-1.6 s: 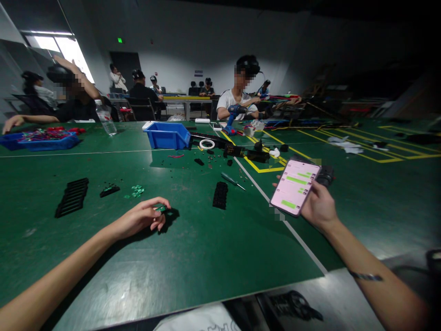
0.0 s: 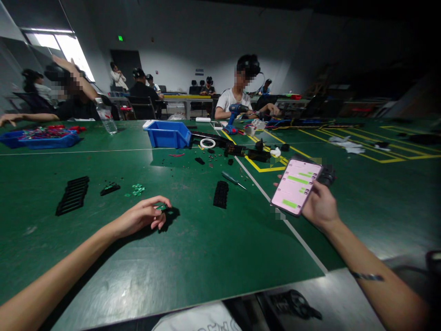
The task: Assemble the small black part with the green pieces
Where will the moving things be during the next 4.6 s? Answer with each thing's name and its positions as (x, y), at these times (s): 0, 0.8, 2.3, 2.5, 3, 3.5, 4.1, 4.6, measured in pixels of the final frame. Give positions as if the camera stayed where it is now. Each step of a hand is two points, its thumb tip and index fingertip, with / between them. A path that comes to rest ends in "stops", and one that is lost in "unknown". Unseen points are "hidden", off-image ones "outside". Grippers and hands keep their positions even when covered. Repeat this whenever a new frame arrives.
right hand: (311, 179)/(297, 170) (312, 180)/(298, 169) (312, 182)/(297, 170) (312, 181)/(297, 170) (313, 180)/(298, 169) (313, 179)/(298, 169) (297, 185)/(297, 170) (303, 183)/(296, 172)

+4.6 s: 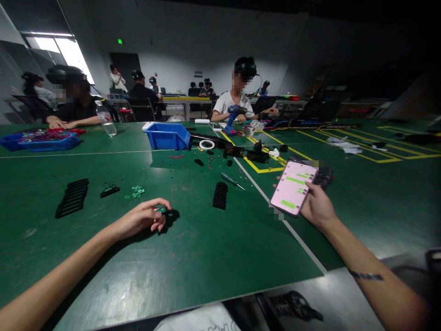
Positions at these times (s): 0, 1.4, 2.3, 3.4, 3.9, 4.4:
smartphone: (294, 188) (280, 197) stops
small black part with green pieces: (161, 210) (162, 209) (161, 210) (160, 211) (162, 218) (165, 220)
left hand: (161, 214)/(170, 209) (161, 215)/(170, 209) (160, 217)/(169, 211) (159, 218)/(169, 210) (160, 225)/(169, 211) (164, 227)/(165, 219)

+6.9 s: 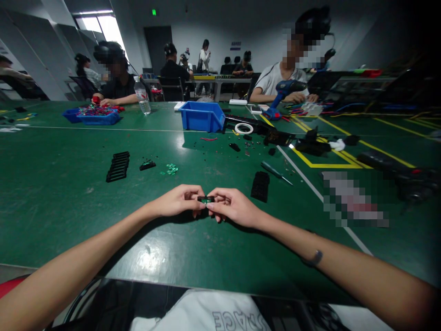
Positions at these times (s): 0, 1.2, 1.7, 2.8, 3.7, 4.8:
left hand: (206, 207)/(202, 206) (207, 195)/(201, 209) (207, 195)/(203, 209) (207, 203)/(204, 205) (207, 207)/(203, 208) (207, 198)/(204, 207)

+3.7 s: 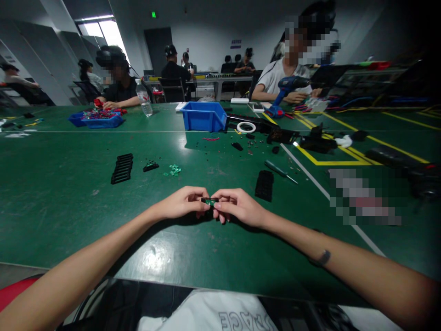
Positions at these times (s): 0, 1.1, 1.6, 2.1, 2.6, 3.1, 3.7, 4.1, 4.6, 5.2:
left hand: (211, 208)/(207, 208) (210, 198)/(208, 208) (211, 201)/(208, 208) (212, 203)/(206, 209) stops

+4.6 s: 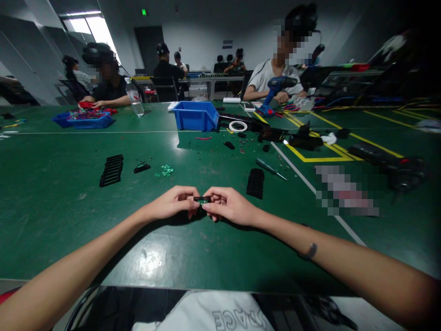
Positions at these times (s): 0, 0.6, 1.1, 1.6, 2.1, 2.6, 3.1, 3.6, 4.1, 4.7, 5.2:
right hand: (203, 208)/(204, 206) (202, 209)/(203, 207) (202, 209)/(203, 207) (202, 210)/(203, 207) (202, 210)/(203, 207) (202, 209)/(202, 207) (201, 210)/(203, 207) (202, 207)/(203, 205) (202, 207)/(203, 206) (203, 205)/(202, 206) (205, 197)/(204, 207)

